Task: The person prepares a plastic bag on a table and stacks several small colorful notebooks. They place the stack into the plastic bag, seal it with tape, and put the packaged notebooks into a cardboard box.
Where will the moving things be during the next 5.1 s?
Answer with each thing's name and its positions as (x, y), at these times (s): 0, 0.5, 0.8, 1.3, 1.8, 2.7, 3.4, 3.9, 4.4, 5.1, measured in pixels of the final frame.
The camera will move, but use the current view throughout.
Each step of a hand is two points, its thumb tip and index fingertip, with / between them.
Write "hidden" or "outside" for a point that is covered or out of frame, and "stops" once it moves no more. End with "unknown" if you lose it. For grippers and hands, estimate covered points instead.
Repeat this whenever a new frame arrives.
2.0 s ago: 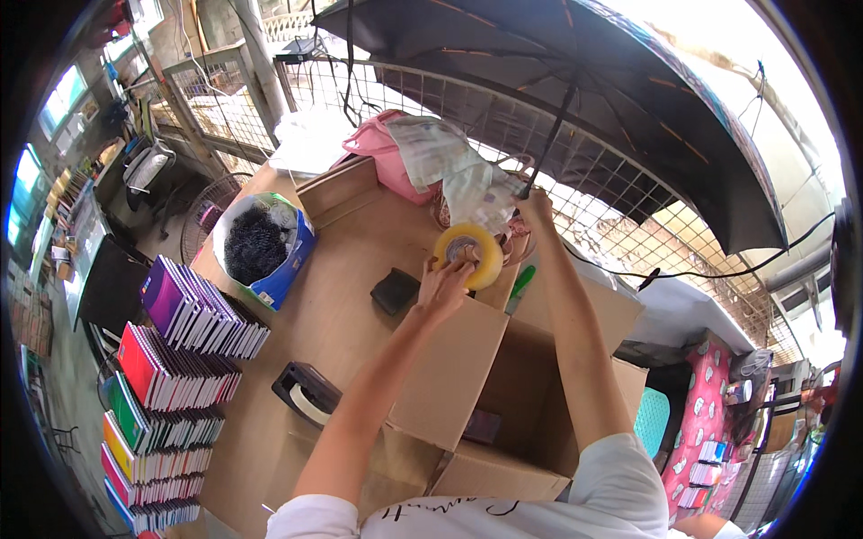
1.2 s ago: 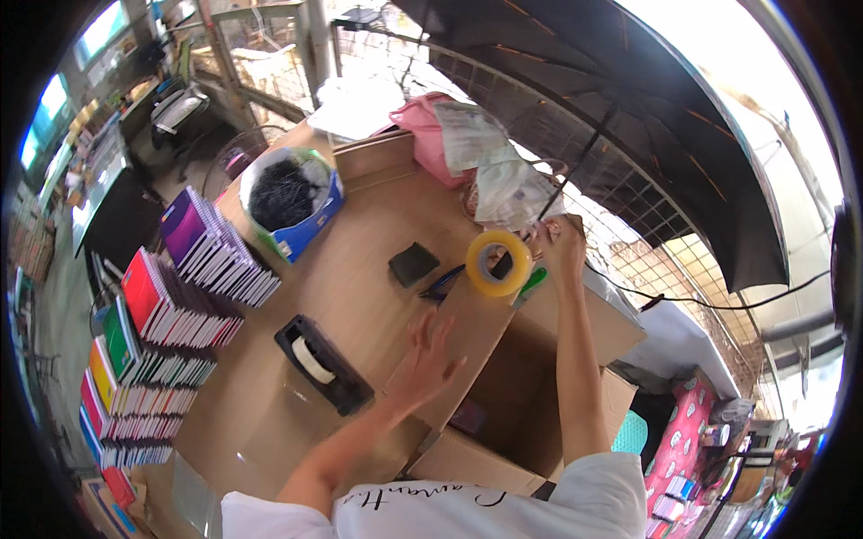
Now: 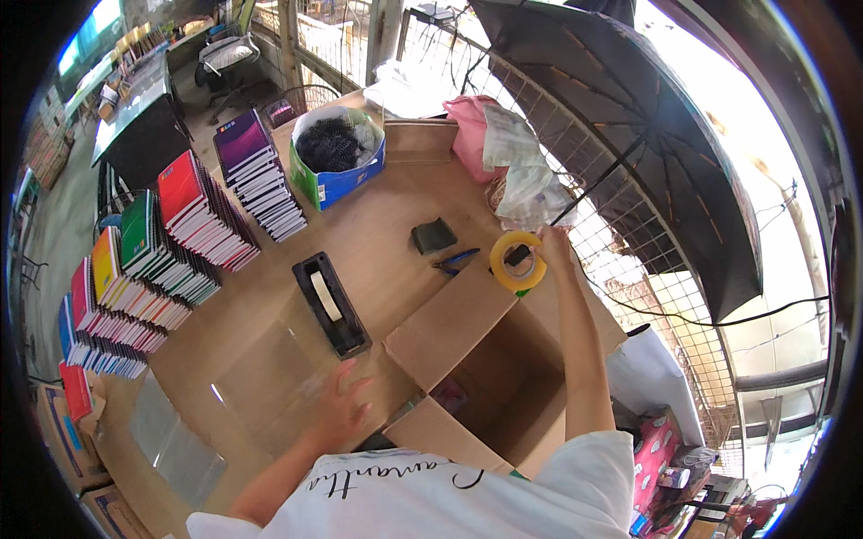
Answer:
small blue spiral notebook: (66, 323) (66, 323) (66, 323) (66, 323) (56, 337) (72, 382) (114, 379) hidden hidden hidden
small pink spiral notebook: (82, 290) (82, 290) (82, 290) (82, 290) (82, 290) (82, 290) (83, 315) (129, 359) (145, 359) (173, 364)
small yellow spiral notebook: (105, 261) (105, 261) (105, 261) (105, 261) (105, 261) (105, 261) (105, 261) (122, 247) (116, 339) (146, 338)
small red spiral notebook: (179, 187) (179, 187) (179, 187) (179, 187) (179, 187) (179, 187) (179, 187) (179, 187) (179, 187) (96, 214)
left hand: (367, 409)/(369, 383) (297, 482)/(290, 466) (304, 477)/(297, 460) (67, 353)/(59, 359) (53, 349)/(47, 357) (70, 399)/(72, 387) (91, 401)/(101, 369) (113, 367)/(118, 352) (100, 359)/(109, 337) (131, 348)/(142, 331)
right hand: (528, 249)/(538, 235) (461, 282)/(461, 276) (264, 397)/(256, 391) (58, 312)/(59, 292) (49, 320)/(48, 293) (72, 339)/(69, 315) (77, 310)/(81, 279) (117, 238)/(123, 210) (119, 264)/(126, 231) (130, 221)/(121, 206)

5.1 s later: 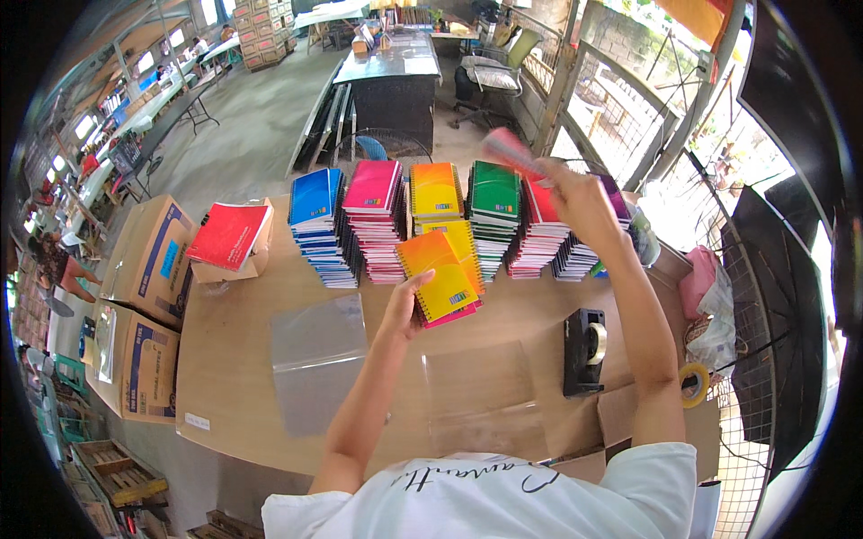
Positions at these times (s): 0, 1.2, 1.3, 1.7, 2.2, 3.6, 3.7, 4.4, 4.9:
small blue spiral notebook: hidden hidden hidden hidden hidden (480, 406) (479, 404) (479, 403) (501, 395)
small yellow spiral notebook: (438, 274) (493, 276) (506, 287) (528, 312) (491, 294) hidden hidden hidden hidden
small red spiral notebook: (514, 152) (467, 316) (478, 323) (491, 315) (462, 305) hidden hidden hidden hidden
small green spiral notebook: (495, 191) (520, 323) (533, 350) (499, 350) (486, 338) hidden hidden hidden hidden
small purple spiral notebook: (614, 199) (614, 199) (614, 199) (614, 199) (575, 266) (481, 370) (482, 370) (482, 374) hidden
left hand: (427, 271)/(439, 265) (444, 299)/(474, 300) (464, 304)/(494, 312) (488, 334)/(499, 336) (476, 327)/(492, 327) (479, 417)/(464, 359) (480, 420)/(466, 357) (482, 413)/(474, 368) (453, 439)/(444, 406)
right hand: (552, 193)/(544, 172) (555, 303)/(551, 303) (557, 318)/(555, 324) (568, 259)/(557, 244) (594, 263)/(592, 246) (476, 417)/(510, 356) (473, 416)/(513, 355) (473, 409)/(500, 366) (485, 390)/(498, 360)

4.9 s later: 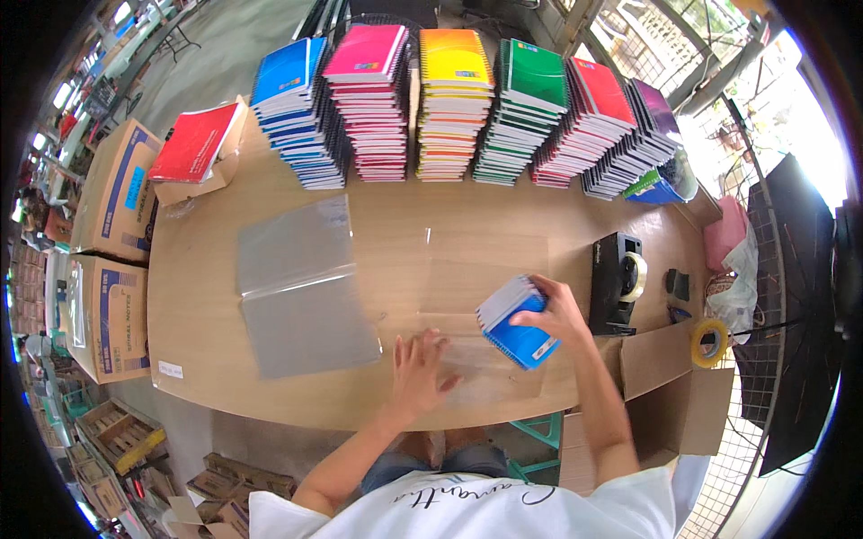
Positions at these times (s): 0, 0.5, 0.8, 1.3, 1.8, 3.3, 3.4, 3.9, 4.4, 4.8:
small blue spiral notebook: (520, 329) (494, 319) (494, 313) (493, 312) (493, 312) (493, 312) (493, 312) (491, 310) stops
left hand: (456, 379)/(446, 339) (455, 391)/(449, 352) (453, 393)/(450, 355) (467, 372)/(470, 359) (499, 342)/(493, 331) (453, 368)/(456, 356) (458, 357)/(460, 345) (506, 372)/(508, 334) (508, 364)/(515, 329) (513, 366)/(516, 329)
right hand: (503, 323)/(515, 283) (465, 321)/(484, 292) (467, 315)/(480, 283) (517, 381)/(517, 366) (544, 339)/(546, 336) (494, 384)/(499, 362) (506, 377)/(507, 363) (527, 305)/(531, 303) (476, 266)/(487, 270) (469, 263)/(480, 276)

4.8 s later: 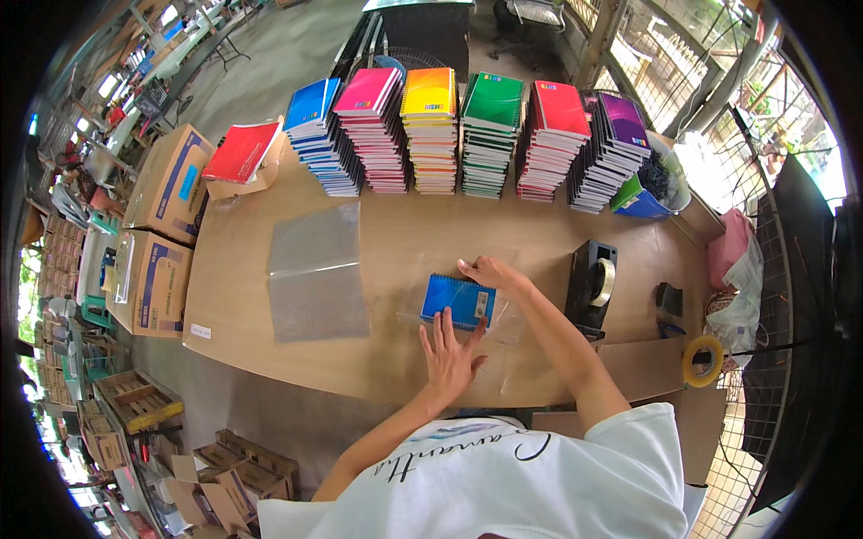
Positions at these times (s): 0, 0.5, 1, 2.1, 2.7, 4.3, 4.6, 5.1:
small blue spiral notebook: (458, 302) (458, 305) (457, 304) (467, 300) (458, 300) (463, 302) (463, 303) (477, 335)
clear plastic bag: (461, 314) (463, 310) (464, 308) (479, 311) (468, 311) (469, 317) (457, 317) (469, 319)
left hand: (484, 356)/(485, 321) (481, 358)/(484, 322) (487, 346)/(483, 309) (420, 313)/(416, 283) (446, 326)/(450, 302) (448, 325)/(439, 287) (409, 375)/(397, 353) (480, 365)/(447, 316)
right hand: (456, 265)/(470, 278) (481, 253)/(480, 246) (471, 279)/(464, 276) (469, 324)/(467, 297) (476, 321)/(469, 299) (472, 312)/(511, 277) (466, 291)/(483, 254) (471, 348)/(492, 300)

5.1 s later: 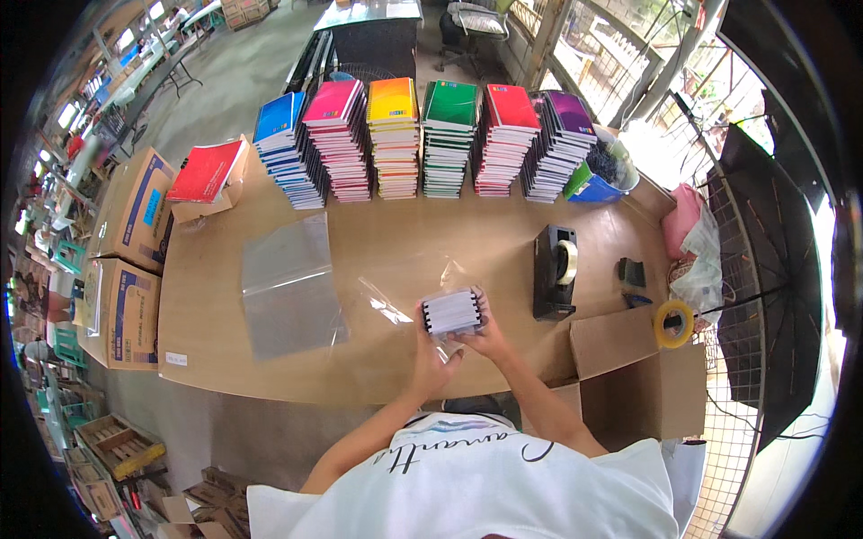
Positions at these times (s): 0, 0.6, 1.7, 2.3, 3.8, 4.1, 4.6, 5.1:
clear plastic bag: (442, 313) (451, 322) (440, 321) (453, 322) (461, 321) (467, 315) (461, 321) (461, 321)
left hand: (460, 354)/(422, 310) (409, 344)/(449, 325) (454, 331)/(443, 311) (452, 318)/(435, 281) (458, 328)/(479, 279) (447, 346)/(433, 294) (428, 333)/(447, 285) (452, 339)/(417, 298)
right hand: (449, 338)/(462, 291) (477, 318)/(465, 308) (450, 317)/(460, 255) (466, 298)/(466, 259) (439, 351)/(442, 359) (473, 338)/(490, 300) (514, 310)/(526, 271) (486, 348)/(507, 287)

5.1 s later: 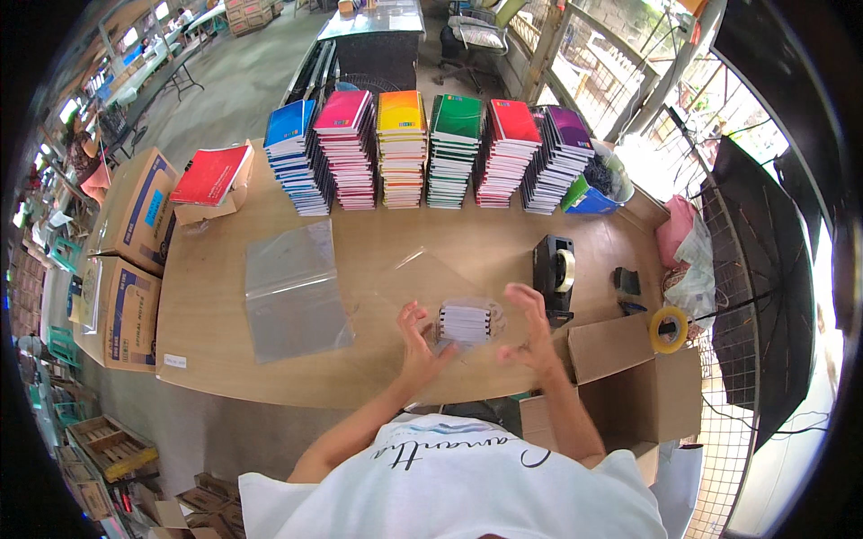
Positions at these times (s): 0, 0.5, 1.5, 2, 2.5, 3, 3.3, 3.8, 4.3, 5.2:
small purple spiral notebook: hidden hidden hidden hidden hidden hidden (512, 364) (568, 411) hidden hidden
clear plastic bag: (467, 323) (462, 330) (460, 324) (473, 327) (469, 328) (470, 331) (511, 364) (569, 410) hidden hidden
left hand: (457, 344)/(424, 303) (444, 357)/(469, 339) (465, 330)/(458, 304) (464, 330)/(466, 326) (464, 329)/(464, 330) (463, 348)/(463, 303) (453, 368)/(470, 333) (449, 367)/(453, 330) (405, 397)/(394, 358) (270, 139)/(257, 129)
right hand: (492, 351)/(512, 292) (477, 316)/(465, 304) (476, 332)/(473, 322) (577, 307)/(581, 311) (523, 334)/(517, 341) (478, 346)/(473, 355) (528, 374)/(521, 355) (576, 411)/(586, 404) (596, 379)/(601, 373) (389, 187)/(392, 176)

